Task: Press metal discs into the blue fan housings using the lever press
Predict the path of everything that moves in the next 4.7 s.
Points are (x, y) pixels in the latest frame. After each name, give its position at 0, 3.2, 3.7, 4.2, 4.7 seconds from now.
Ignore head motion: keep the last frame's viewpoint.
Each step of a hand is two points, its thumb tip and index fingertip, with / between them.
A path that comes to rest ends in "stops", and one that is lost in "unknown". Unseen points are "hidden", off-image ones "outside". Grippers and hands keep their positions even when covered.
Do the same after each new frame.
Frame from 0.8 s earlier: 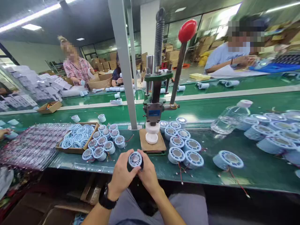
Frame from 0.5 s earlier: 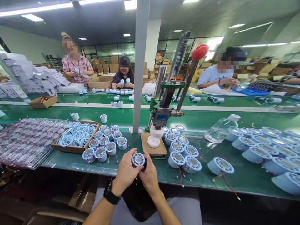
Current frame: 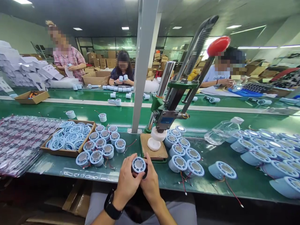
blue fan housing with metal disc: (138, 165) hidden (219, 166) stops
blue fan housing with metal disc: hidden (138, 150) (135, 153) (145, 168) (140, 164)
blue plastic ring cover: hidden (122, 175) (129, 170) (130, 165) (140, 163)
left hand: (138, 172)/(137, 156) (120, 162)/(126, 164) (130, 177)/(129, 159) (130, 168)/(128, 154) (138, 170)/(139, 150)

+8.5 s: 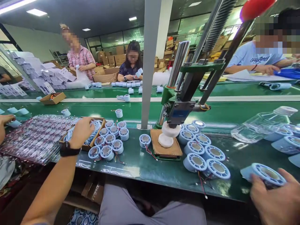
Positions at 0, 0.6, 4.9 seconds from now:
blue fan housing with metal disc: (145, 141) (143, 139) (172, 165)
blue plastic ring cover: (94, 124) (139, 162) hidden
left hand: (93, 126)/(95, 123) (138, 164)/(140, 153) (75, 126)/(74, 127)

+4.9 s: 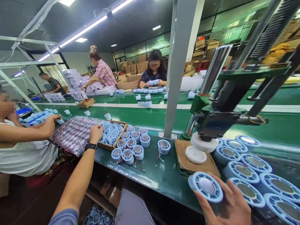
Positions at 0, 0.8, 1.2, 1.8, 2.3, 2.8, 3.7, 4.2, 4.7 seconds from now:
blue fan housing with metal disc: (206, 187) outside outside stops
blue fan housing with metal disc: (164, 147) (164, 147) (165, 144) (190, 188) (175, 178) (175, 178) (197, 148) (195, 151) (197, 146)
blue plastic ring cover: (102, 128) (110, 123) (161, 180) (162, 175) (176, 177) (176, 177) hidden hidden hidden
left hand: (103, 127)/(102, 128) (109, 126)/(109, 124) (155, 184)/(164, 182) (166, 185)/(163, 161) (177, 187)/(173, 157) (177, 185)/(174, 164) (217, 155)/(207, 145) (209, 158)/(197, 136) (212, 157)/(194, 144)
right hand: (195, 190)/(223, 178) outside (161, 152)/(161, 141) (190, 196)/(185, 174) (177, 188)/(180, 169) (177, 188)/(179, 167) unknown

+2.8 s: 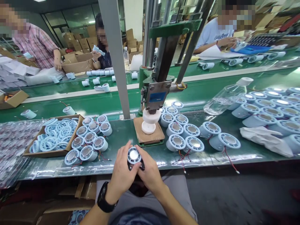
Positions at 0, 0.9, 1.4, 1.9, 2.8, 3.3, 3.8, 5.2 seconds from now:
blue fan housing with metal disc: (134, 156) (145, 122) (145, 124) (141, 119) (230, 114) (214, 113) (195, 112) (195, 112)
blue plastic ring cover: hidden hidden hidden hidden hidden hidden (55, 147) (118, 153)
press lever with red knob: hidden outside (210, 170) outside outside stops
left hand: (136, 161)/(132, 143) (159, 124)/(153, 117) (155, 128)/(146, 112) (156, 126)/(145, 119) (148, 133)/(152, 120) (104, 148)/(108, 135) (58, 149)/(62, 145) (120, 156)/(118, 140)

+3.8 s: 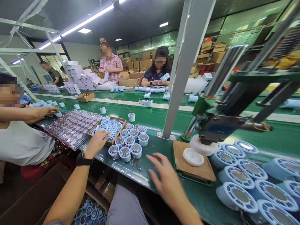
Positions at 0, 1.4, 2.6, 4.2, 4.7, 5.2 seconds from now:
blue fan housing with metal disc: hidden (179, 185) (174, 148) (194, 154) (199, 154) outside
blue fan housing with metal disc: (132, 117) (132, 117) (132, 117) (160, 153) (164, 153) (164, 153)
blue plastic ring cover: (107, 135) (151, 165) hidden hidden hidden hidden
left hand: (108, 138)/(110, 136) (153, 169)/(155, 153) (182, 159)/(179, 145) (167, 151)/(161, 145) (124, 126)/(122, 126) (118, 125)/(119, 122)
right hand: (154, 170)/(149, 157) (178, 189)/(182, 176) outside unknown

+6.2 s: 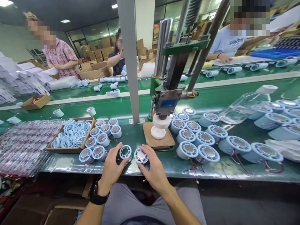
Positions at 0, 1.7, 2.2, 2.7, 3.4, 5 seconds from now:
blue fan housing with metal disc: (142, 156) (159, 129) (159, 131) (157, 130) (160, 127) hidden
blue fan housing with metal disc: (91, 111) (91, 111) (91, 111) (91, 111) (106, 110) (133, 144)
press lever with red knob: hidden hidden (220, 177) (222, 93) outside outside
left hand: (126, 156)/(122, 143) (165, 131)/(162, 121) (162, 135)/(154, 116) (160, 143)/(157, 125) (112, 110)/(110, 107) (94, 143)/(99, 139)

